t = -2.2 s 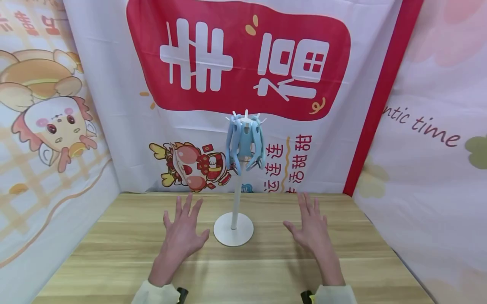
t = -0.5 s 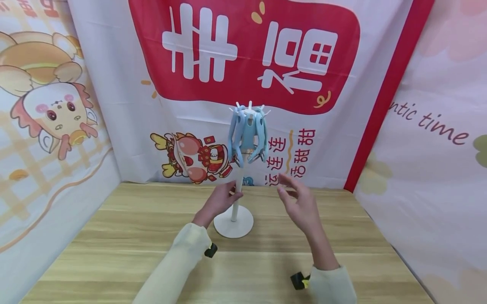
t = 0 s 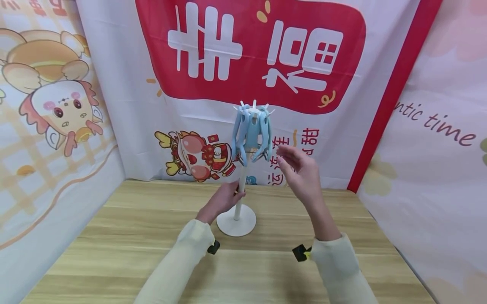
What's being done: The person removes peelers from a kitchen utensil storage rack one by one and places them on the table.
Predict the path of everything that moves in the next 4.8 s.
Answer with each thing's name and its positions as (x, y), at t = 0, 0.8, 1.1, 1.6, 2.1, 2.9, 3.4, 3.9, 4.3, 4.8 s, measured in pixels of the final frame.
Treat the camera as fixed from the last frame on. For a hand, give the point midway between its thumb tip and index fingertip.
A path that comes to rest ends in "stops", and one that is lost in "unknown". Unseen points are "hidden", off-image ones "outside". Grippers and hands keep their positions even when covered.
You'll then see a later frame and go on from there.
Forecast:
light blue peeler: (265, 133) (264, 134) (264, 135) (265, 133) (270, 131) (274, 137) (275, 145) (277, 154) (276, 163) (274, 173)
right hand: (274, 153) (263, 137) (260, 136) (259, 135) (264, 132) (269, 138) (273, 146) (273, 155) (273, 166) (271, 176)

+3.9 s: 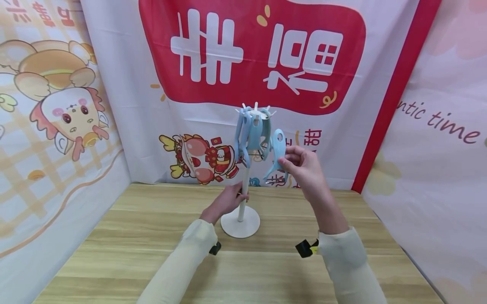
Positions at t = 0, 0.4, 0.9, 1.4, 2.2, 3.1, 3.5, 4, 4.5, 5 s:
light blue peeler: (279, 155) (278, 164) (277, 174) (276, 182) (276, 198) (277, 215) (278, 219) (276, 228) (273, 235) (274, 239)
right hand: (275, 156) (275, 167) (273, 177) (273, 185) (273, 199) (274, 215) (274, 220) (274, 227) (272, 233) (272, 239)

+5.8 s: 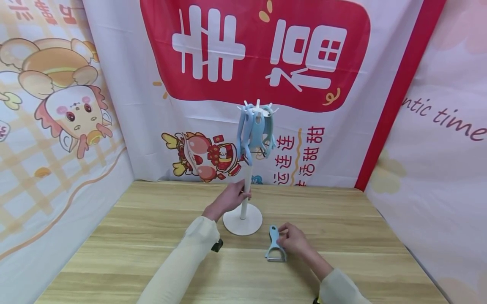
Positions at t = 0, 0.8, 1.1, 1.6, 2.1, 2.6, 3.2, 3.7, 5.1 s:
pale mint-blue peeler: (269, 131) (269, 131) (269, 131) (269, 131) (269, 131) (269, 131) (269, 131) (269, 133) (279, 128)
right hand: (275, 236) (274, 214) (274, 202) (275, 177) (274, 162) (275, 146) (270, 137) (267, 133) (274, 127)

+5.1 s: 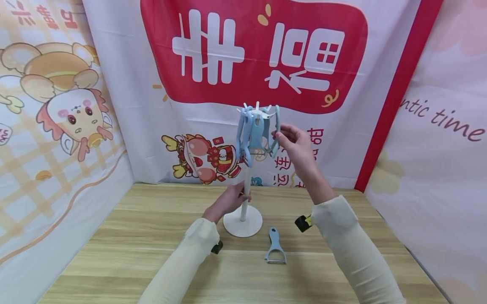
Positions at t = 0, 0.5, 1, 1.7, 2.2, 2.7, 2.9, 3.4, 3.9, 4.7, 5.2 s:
pale mint-blue peeler: (278, 130) (281, 133) (282, 138) (282, 141) (286, 150) (291, 158) (291, 160) (294, 167) (294, 178) (294, 200) (293, 210)
right hand: (273, 129) (276, 131) (278, 136) (279, 140) (282, 149) (286, 157) (287, 160) (289, 168) (292, 179) (291, 201) (291, 210)

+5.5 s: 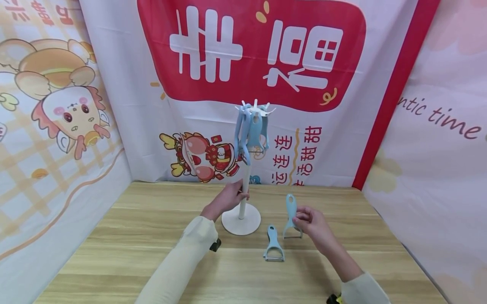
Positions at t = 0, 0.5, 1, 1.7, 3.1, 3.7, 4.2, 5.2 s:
pale mint-blue peeler: (291, 215) (291, 225) (291, 234) (291, 239) (291, 244) stops
right hand: (289, 214) (289, 224) (289, 231) (289, 236) (280, 182) (275, 162) (271, 146) (263, 124)

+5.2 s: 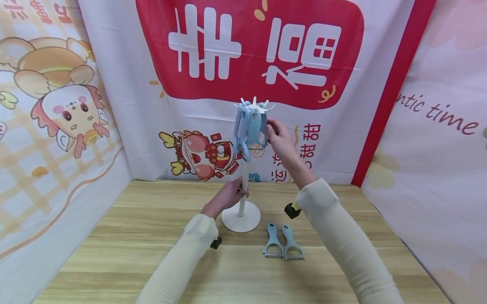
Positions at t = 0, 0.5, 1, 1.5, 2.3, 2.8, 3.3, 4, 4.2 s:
light blue peeler: (264, 127) (264, 127) (265, 126) (267, 120) (277, 121) (283, 127) (286, 134) (288, 143) (289, 147)
right hand: (262, 122) (258, 122) (259, 121) (263, 116) (270, 118) (275, 124) (279, 134) (281, 143) (281, 146)

